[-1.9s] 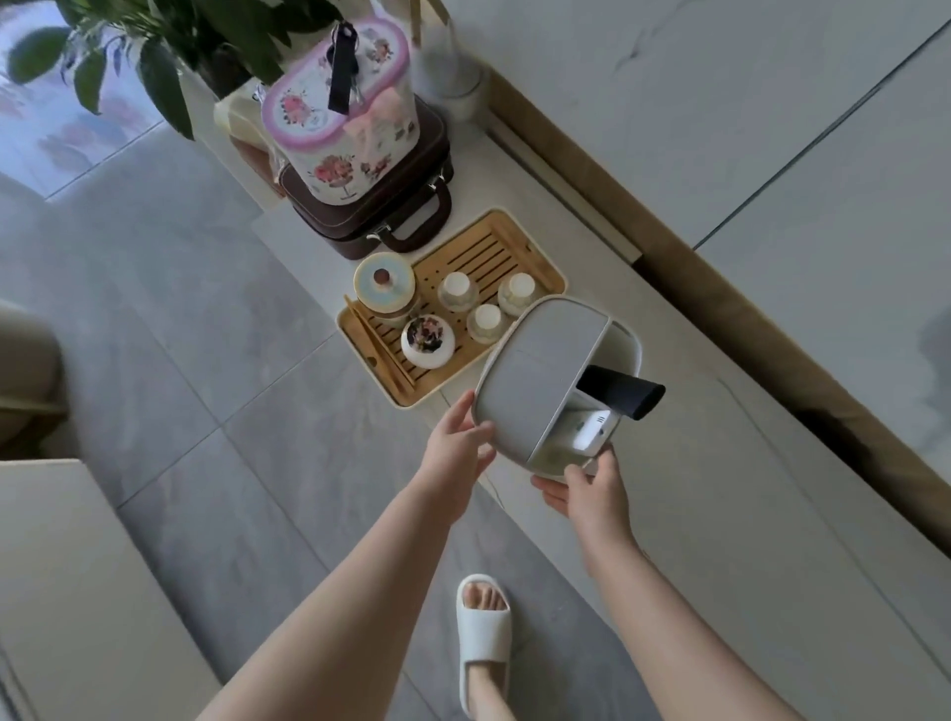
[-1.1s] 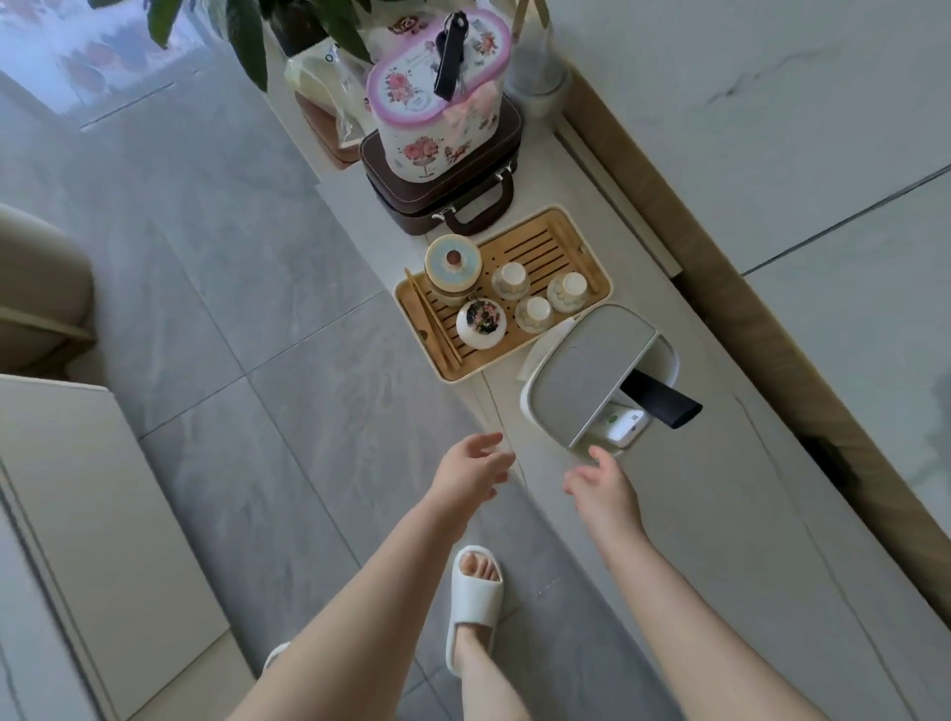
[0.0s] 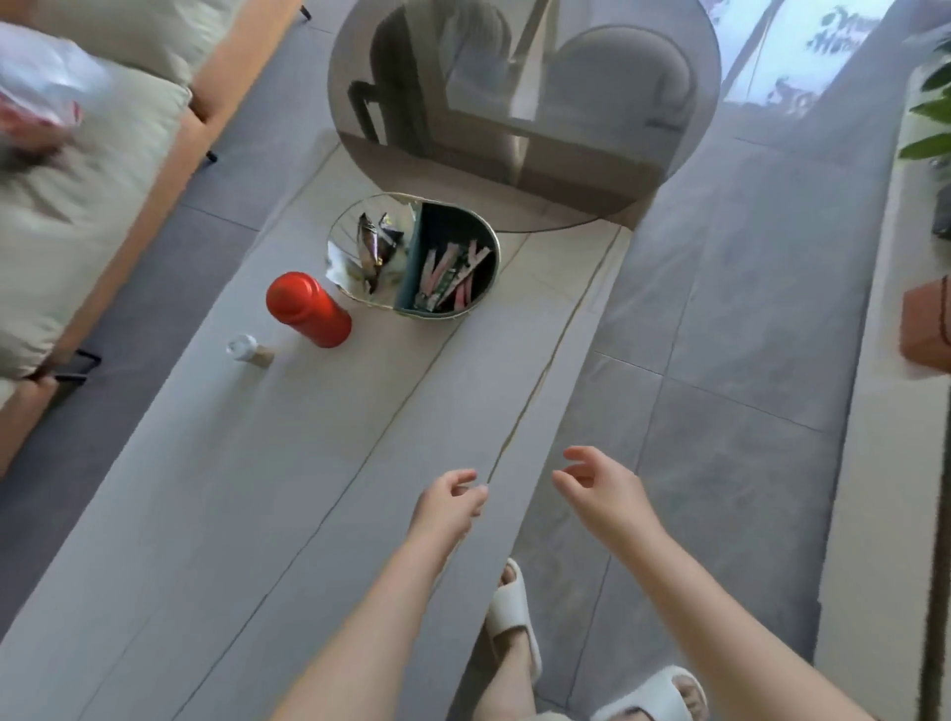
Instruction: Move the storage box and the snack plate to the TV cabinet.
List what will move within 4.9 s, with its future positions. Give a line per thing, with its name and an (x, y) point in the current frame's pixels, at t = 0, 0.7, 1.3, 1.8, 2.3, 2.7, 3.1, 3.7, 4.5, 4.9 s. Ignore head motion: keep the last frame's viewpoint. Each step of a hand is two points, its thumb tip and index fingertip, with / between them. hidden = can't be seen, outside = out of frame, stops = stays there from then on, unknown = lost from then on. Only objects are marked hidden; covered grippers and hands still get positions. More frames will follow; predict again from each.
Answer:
red canister: (308, 309) (308, 309) (305, 308) (309, 308) (351, 357) (505, 425) (688, 532) outside outside outside
small clear toothpick holder: (250, 351) (250, 351) (248, 346) (263, 355) (313, 394) (436, 440) (596, 505) outside outside outside
left hand: (482, 490)/(476, 476) (335, 355)/(322, 350) (256, 341)/(222, 334) (263, 353)/(246, 340) (313, 383)/(293, 380) (454, 440)/(423, 420) (632, 527)/(597, 480) outside outside outside
right hand: (554, 469)/(561, 450) (371, 355)/(381, 337) (285, 324)/(274, 269) (295, 325)/(280, 281) (329, 370)/(331, 314) (481, 441)/(530, 381) (670, 550)/(762, 509) outside outside outside

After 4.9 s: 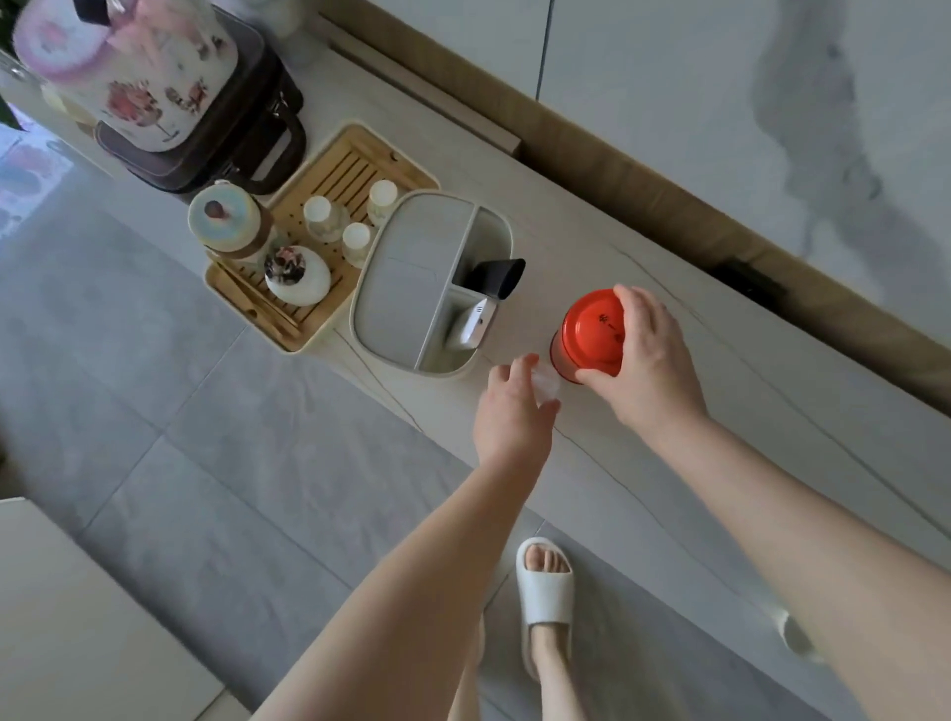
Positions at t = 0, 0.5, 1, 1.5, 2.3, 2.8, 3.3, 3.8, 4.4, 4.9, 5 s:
small clear toothpick holder: (544, 382) (535, 367) stops
left hand: (552, 397)/(534, 354) (539, 384)/(526, 344) (526, 406)/(496, 374) (315, 587)/(321, 573) outside outside outside outside outside outside outside
right hand: (578, 368)/(620, 282) (565, 357)/(601, 273) (588, 393)/(613, 315) (403, 560)/(398, 529) outside outside outside outside outside outside outside

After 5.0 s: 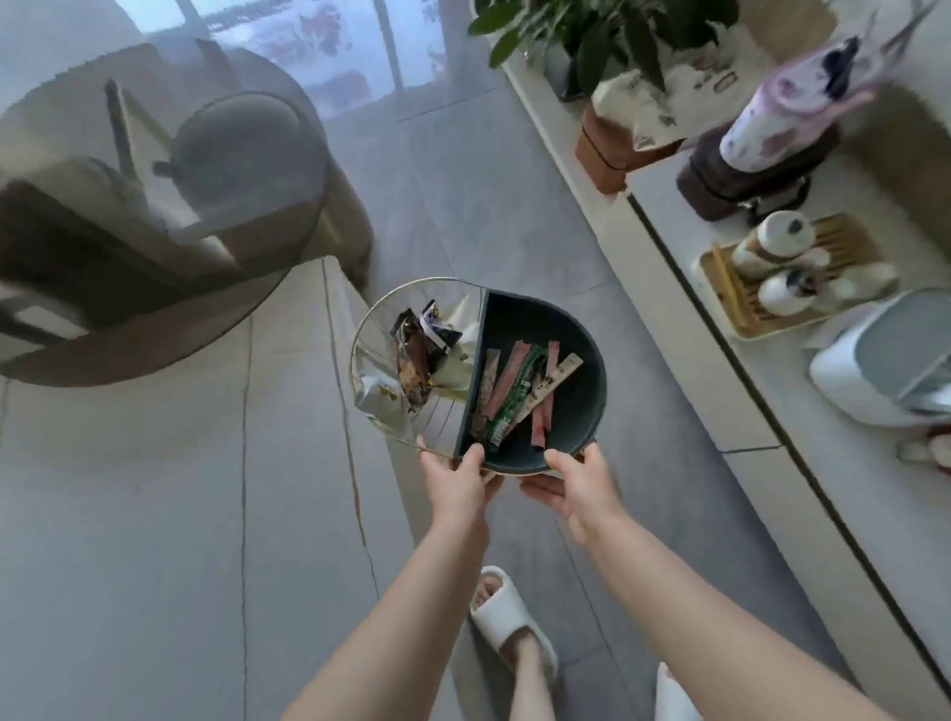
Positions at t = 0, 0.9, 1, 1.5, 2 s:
gold wire and dark green snack plate: (478, 376) (889, 552) (923, 579) outside outside
left hand: (479, 449)/(436, 432) outside/(940, 620) outside outside outside
right hand: (544, 454)/(547, 435) outside outside outside outside

